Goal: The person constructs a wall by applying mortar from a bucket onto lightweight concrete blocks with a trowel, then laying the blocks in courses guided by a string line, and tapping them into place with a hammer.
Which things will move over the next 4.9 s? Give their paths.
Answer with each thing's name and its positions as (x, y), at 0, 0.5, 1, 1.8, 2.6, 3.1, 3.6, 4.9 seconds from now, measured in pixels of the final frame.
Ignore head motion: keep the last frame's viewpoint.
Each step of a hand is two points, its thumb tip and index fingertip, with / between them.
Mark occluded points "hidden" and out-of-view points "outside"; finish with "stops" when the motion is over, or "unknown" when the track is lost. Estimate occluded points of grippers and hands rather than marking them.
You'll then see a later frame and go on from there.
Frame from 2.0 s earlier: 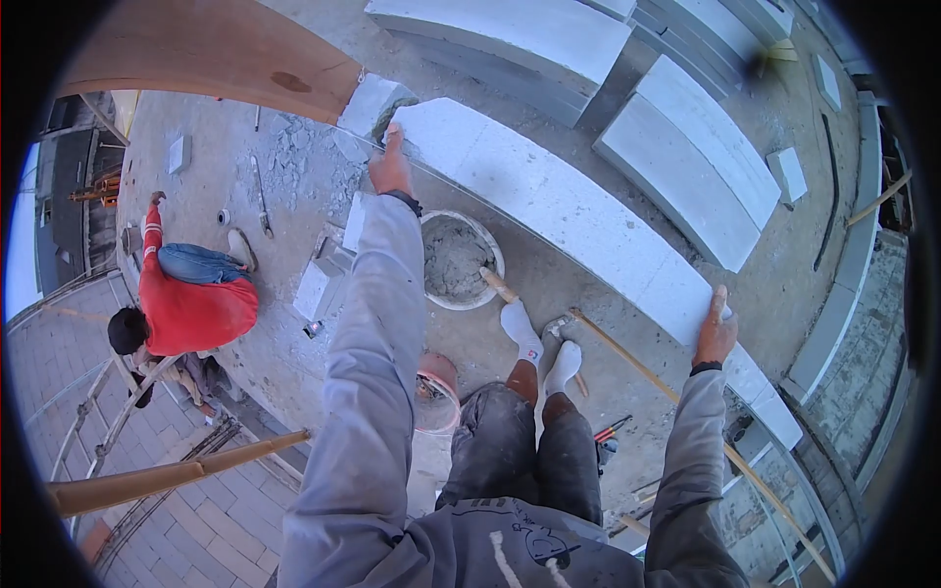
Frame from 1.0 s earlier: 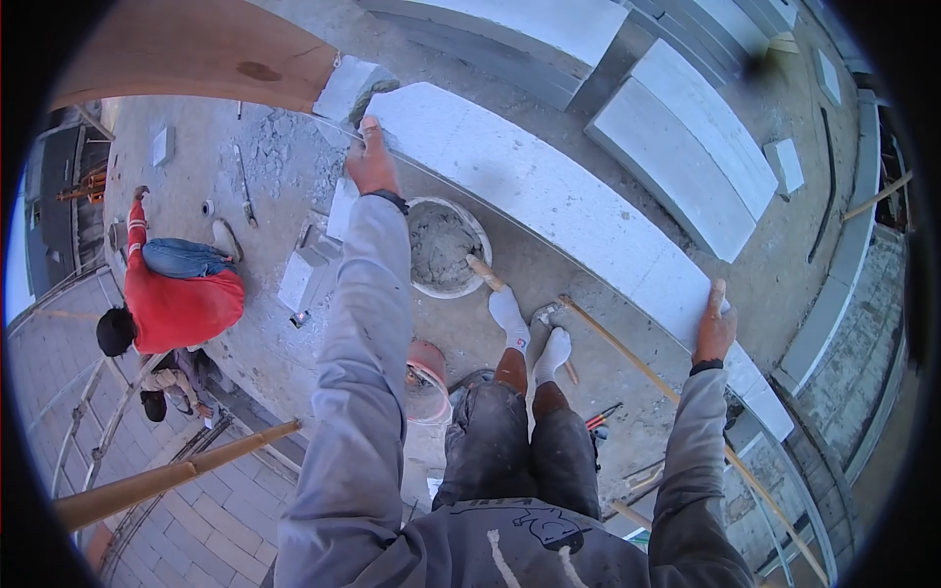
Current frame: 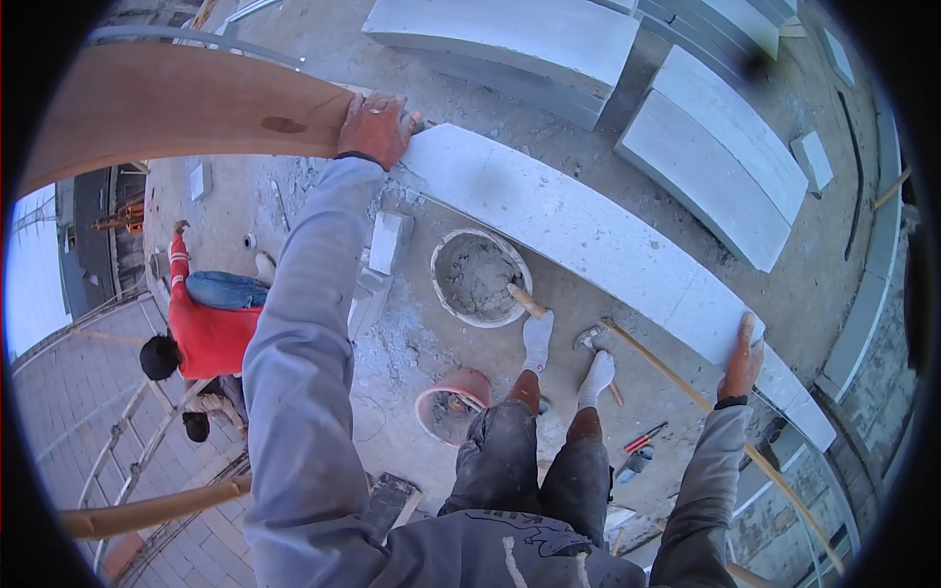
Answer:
long white concrete block with a chipped corner: (582, 226) (581, 228) (587, 231) (589, 234) (583, 229) (596, 245) (597, 244) (639, 246)
left hand: (413, 109)/(399, 93) (414, 110)/(401, 103) (419, 111)/(404, 103) (447, 150)/(437, 120) (445, 150)/(434, 120) (442, 144)/(434, 121) (442, 143)/(433, 118) (498, 171)/(475, 126)
right hand: (751, 317)/(746, 316) (752, 318)/(745, 320) (752, 319)/(744, 320) (751, 317)/(745, 324) (751, 317)/(747, 324) (750, 317)/(744, 330) (750, 318)/(740, 332) (602, 377)/(609, 372)

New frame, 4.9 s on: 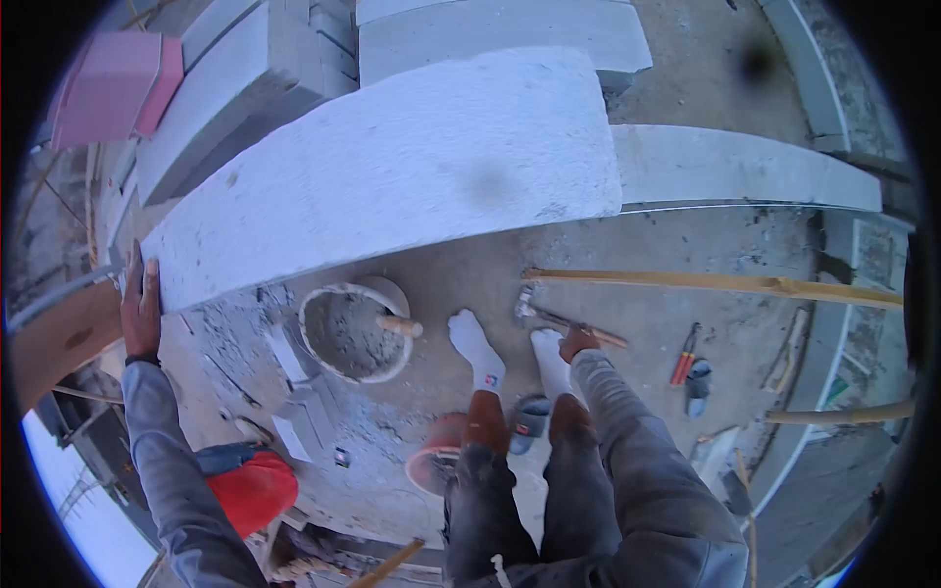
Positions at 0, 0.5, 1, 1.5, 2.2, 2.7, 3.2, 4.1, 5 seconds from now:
long white concrete block with a chipped corner: (397, 173) (362, 148) (352, 192) (318, 243) (283, 287) (281, 281) (276, 284) (271, 272) (202, 264)
claw hammer with a wooden handle: (566, 323) (571, 327) (613, 374) hidden (282, 141) (291, 154) (291, 93) (342, 119) (235, 165)
left hand: (150, 264)/(136, 243) (145, 259)/(134, 246) (163, 258)/(138, 249) (249, 357)/(269, 340) (265, 312)/(283, 282) (276, 304)/(293, 273) (284, 294)/(303, 265) (308, 263)/(333, 237) (230, 293)/(247, 269)
right hand: (561, 339)/(568, 328) (553, 323)/(555, 305) (610, 388)/(621, 380) unknown

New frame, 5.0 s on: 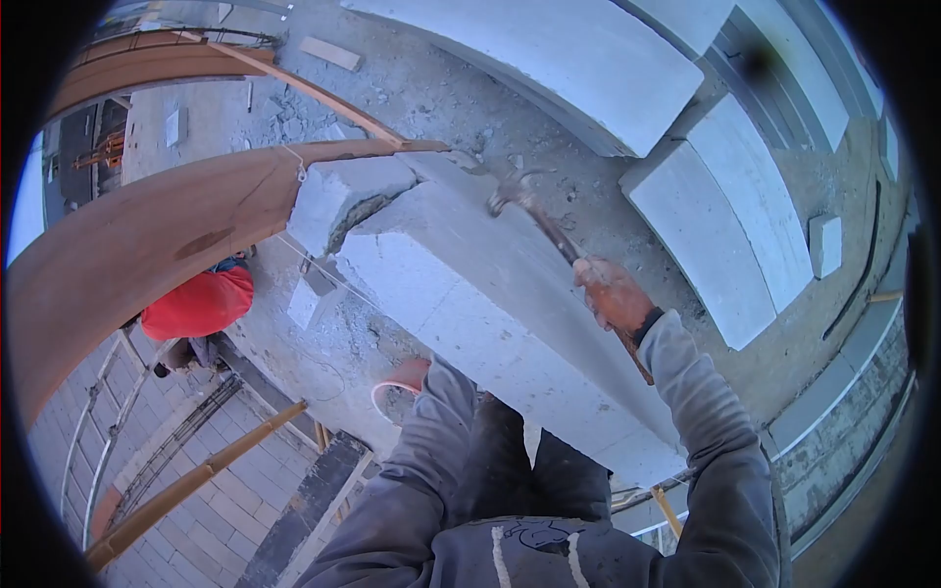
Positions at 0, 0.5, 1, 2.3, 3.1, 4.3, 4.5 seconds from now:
long white concrete block with a chipped corner: (493, 331) (470, 334) hidden (433, 397) (581, 445) (599, 424) (597, 423)
claw hammer with a wooden handle: (568, 254) (553, 229) (356, 255) (440, 317) (631, 540) (654, 525) (629, 512)
left hand: (445, 295)/(473, 286) (377, 247)/(403, 231) unknown
right hand: (583, 262)/(587, 287) (577, 265)/(585, 271) (408, 286)/(416, 253) (478, 403)/(511, 374) (643, 538)/(629, 536) (666, 521)/(654, 519) (644, 510)/(629, 513)

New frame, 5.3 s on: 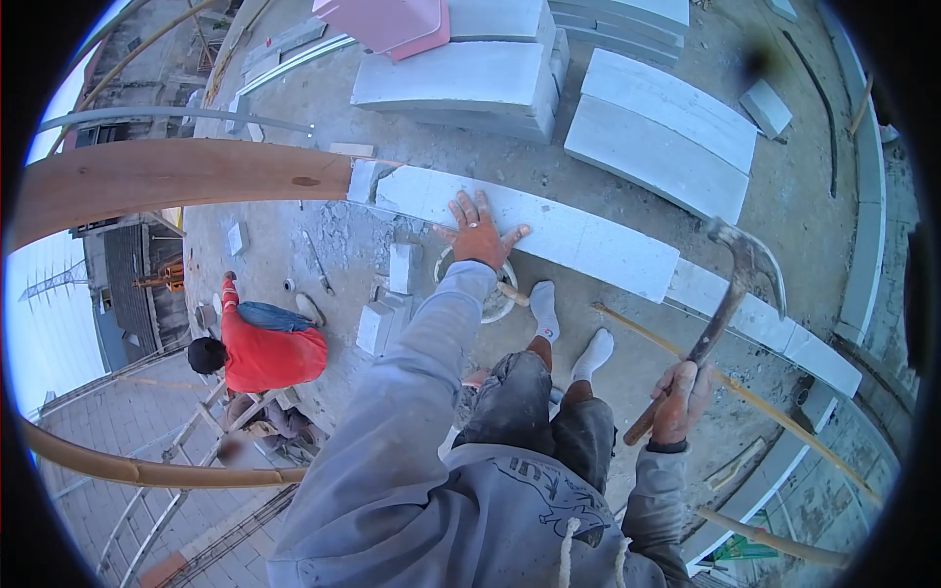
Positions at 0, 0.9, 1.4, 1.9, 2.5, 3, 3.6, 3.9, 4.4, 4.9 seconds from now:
claw hammer with a wooden handle: (709, 335) (696, 337) (731, 377) (682, 351) (669, 345) (692, 355) (701, 360) (696, 358) (681, 351) (673, 349)
right hand: (699, 361)/(685, 360) (702, 330)/(686, 342) (753, 360)/(737, 362) (696, 336)/(679, 345) (680, 331)/(662, 343) (713, 340)/(695, 346) (711, 341)/(695, 351) (709, 344)/(691, 354) (694, 337)/(677, 348) (686, 332)/(669, 345)

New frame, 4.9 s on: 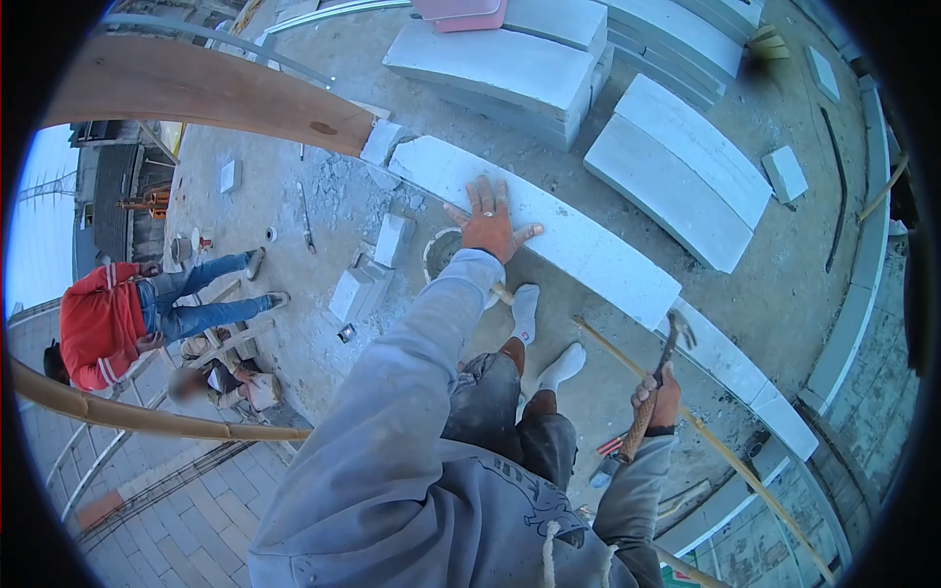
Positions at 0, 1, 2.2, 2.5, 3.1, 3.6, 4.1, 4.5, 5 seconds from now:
long white concrete block with a chipped corner: hidden hidden (469, 190) (469, 190) (487, 189) (485, 190) (489, 190) (489, 190) (516, 208)
claw hammer with a wooden handle: (657, 378) (656, 339) (489, 196) (455, 173) (460, 195) (463, 199) (460, 191) (472, 203) (519, 238)
right hand: (672, 365)/(654, 374) (642, 374)/(637, 376) (489, 213)/(504, 237) (438, 206)/(460, 217) (463, 217)/(480, 227) (467, 217)/(485, 224) (465, 218)/(480, 224) (477, 226)/(494, 230) (525, 270)/(543, 282)

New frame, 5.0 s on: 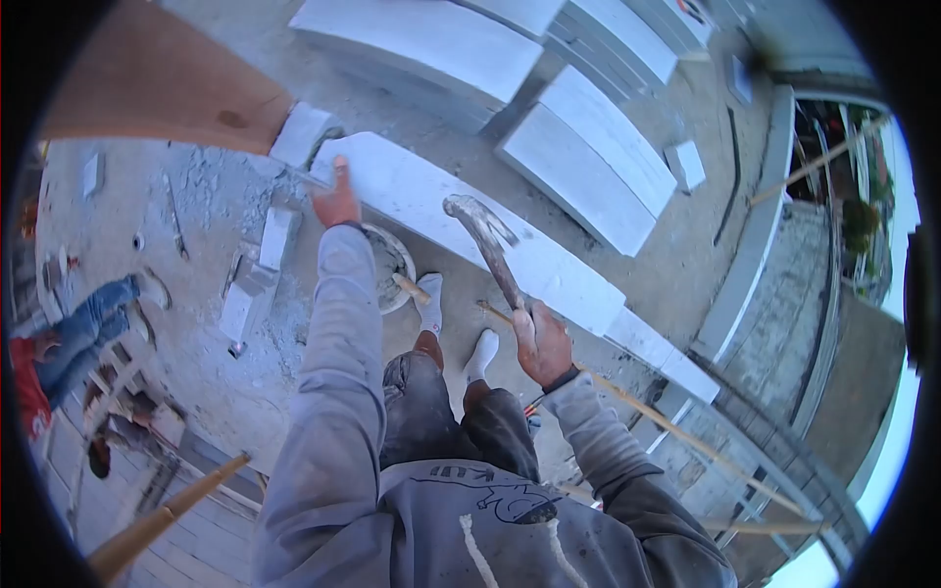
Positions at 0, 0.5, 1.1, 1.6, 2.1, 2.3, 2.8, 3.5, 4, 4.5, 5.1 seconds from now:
long white concrete block with a chipped corner: (470, 223) (492, 239) (507, 247) (495, 243) (487, 237) (487, 236) (479, 218) stops
claw hammer with a wooden handle: (503, 275) (540, 318) (598, 360) (590, 354) (606, 362) (597, 366) (560, 471) hidden hidden (435, 390) (435, 390)
left hand: (349, 158)/(313, 176) (483, 244)/(445, 240) (476, 236)/(447, 245) (461, 225)/(439, 243) (452, 225)/(424, 218) (457, 228)/(411, 249) (489, 361)/(468, 350) (610, 444)/(609, 429) (636, 454)/(631, 443) (624, 467)/(616, 458) (471, 488)/(449, 481)
right hand: (517, 314)/(531, 321) (551, 355)/(556, 354) (604, 391)/(599, 388) (596, 375)/(590, 373) (606, 388)/(605, 380) (597, 391)/(590, 388) (545, 481)/(544, 480) (525, 488)/(521, 486) (660, 466)/(657, 464) (650, 454)/(650, 450) (584, 439)/(583, 436)

